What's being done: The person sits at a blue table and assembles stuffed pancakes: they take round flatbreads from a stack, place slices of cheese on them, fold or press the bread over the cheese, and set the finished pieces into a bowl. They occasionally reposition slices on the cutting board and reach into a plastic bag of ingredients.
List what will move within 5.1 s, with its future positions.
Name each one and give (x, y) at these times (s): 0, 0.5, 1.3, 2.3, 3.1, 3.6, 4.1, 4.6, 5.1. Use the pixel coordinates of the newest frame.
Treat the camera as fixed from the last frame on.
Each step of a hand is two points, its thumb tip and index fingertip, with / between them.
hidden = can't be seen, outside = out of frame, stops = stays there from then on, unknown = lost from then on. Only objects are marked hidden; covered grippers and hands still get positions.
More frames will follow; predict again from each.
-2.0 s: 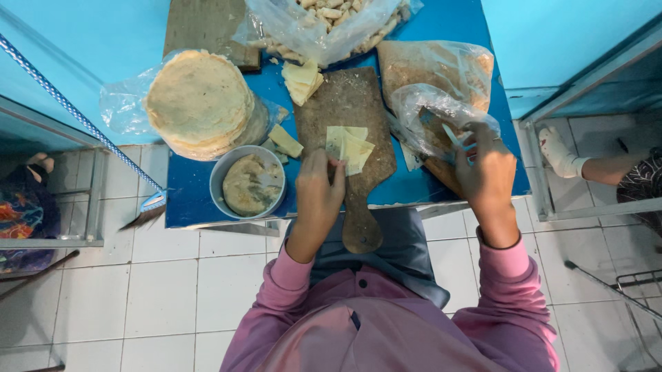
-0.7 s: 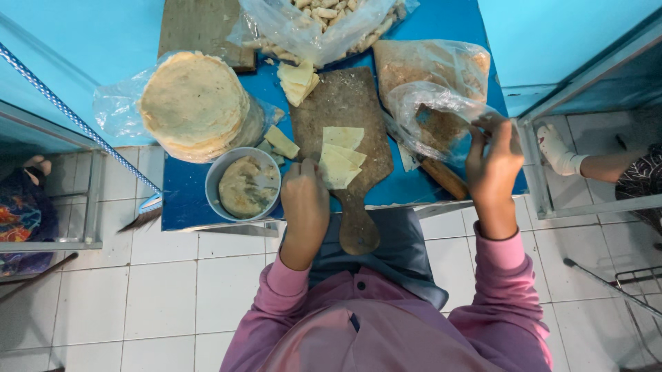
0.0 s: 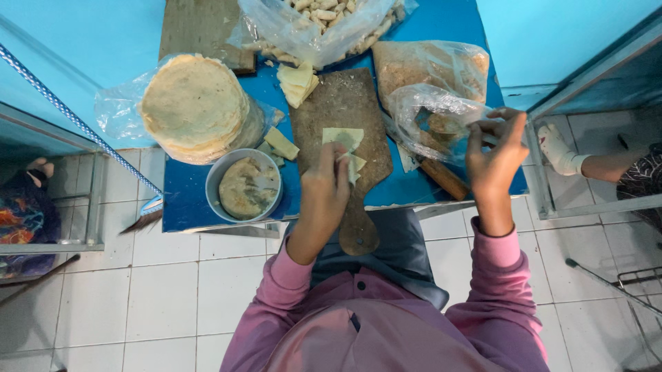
white plastic spoon: (463, 126) (462, 131) (373, 181) (371, 185) (375, 187) (417, 174) (467, 159) stops
pale yellow wrapper wedge: (349, 168) (354, 181) (351, 189) (353, 192) (353, 194) (358, 188) (359, 187) (355, 188) (356, 192)
left hand: (346, 159)/(342, 151) (339, 180)/(335, 172) (335, 189)/(327, 169) (339, 189)/(331, 173) (338, 190)/(333, 172) (340, 192)/(342, 187) (348, 192)/(349, 184) stops
right hand: (476, 126)/(498, 113) (473, 131)/(493, 121) (388, 183)/(406, 171) (392, 189)/(403, 189) (396, 192)/(412, 187) (481, 152)/(512, 143) (375, 181)/(383, 160) (361, 188)/(381, 165) (359, 196)/(368, 179)

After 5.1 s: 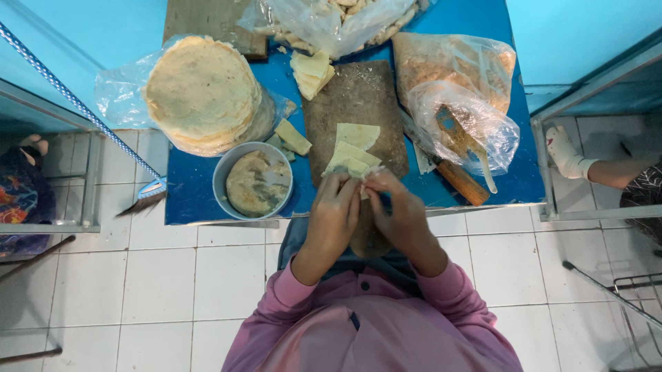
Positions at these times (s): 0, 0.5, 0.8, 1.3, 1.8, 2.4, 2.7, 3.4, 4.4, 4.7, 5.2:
pale yellow wrapper wedge: (363, 188) (364, 187) (364, 186) (365, 187) (367, 187) (364, 182) (363, 181) (358, 179) (355, 175) (353, 173) (352, 154)
left hand: (357, 190)/(358, 180) (357, 190)/(358, 178) (358, 190)/(360, 175) (359, 194)/(359, 183) (360, 197)/(361, 182) (355, 185)/(357, 176) (355, 184)/(355, 178) (351, 183)/(354, 176) (347, 179)/(347, 172) (342, 171)/(340, 157) (353, 168)/(342, 143)
right hand: (366, 192)/(378, 176) (372, 191)/(387, 164) (370, 191)/(383, 171) (374, 196)/(374, 178) (374, 198)/(377, 176) (369, 178)/(370, 146) (370, 180)/(367, 156) (370, 175)/(357, 152) (357, 174)/(352, 153) (367, 177)/(353, 156) (375, 151)/(390, 115)

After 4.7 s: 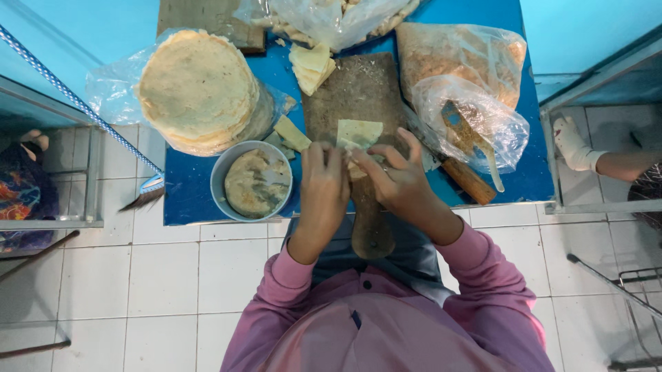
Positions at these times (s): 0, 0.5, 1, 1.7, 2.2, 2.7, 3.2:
white plastic spoon: (490, 160) (490, 160) (490, 160) (482, 150) (478, 145) (485, 129) (487, 132)
pale yellow wrapper wedge: (355, 168) (354, 149) (357, 162) hidden hidden hidden hidden
pale yellow wrapper wedge: (353, 153) (353, 153) (353, 153) (353, 153) (353, 153) (368, 170) (362, 174)
left hand: (344, 166)/(342, 152) (355, 164)/(343, 138) (358, 171)/(350, 144) (345, 161)/(332, 139) (340, 160)/(335, 154) (354, 161)/(350, 156) (342, 174)/(339, 163)
right hand: (370, 172)/(355, 151) (378, 146)/(393, 108) (370, 178)/(371, 120) (438, 83)/(464, 30) (478, 154)/(490, 139) (496, 136)/(513, 124) (504, 131)/(515, 125)

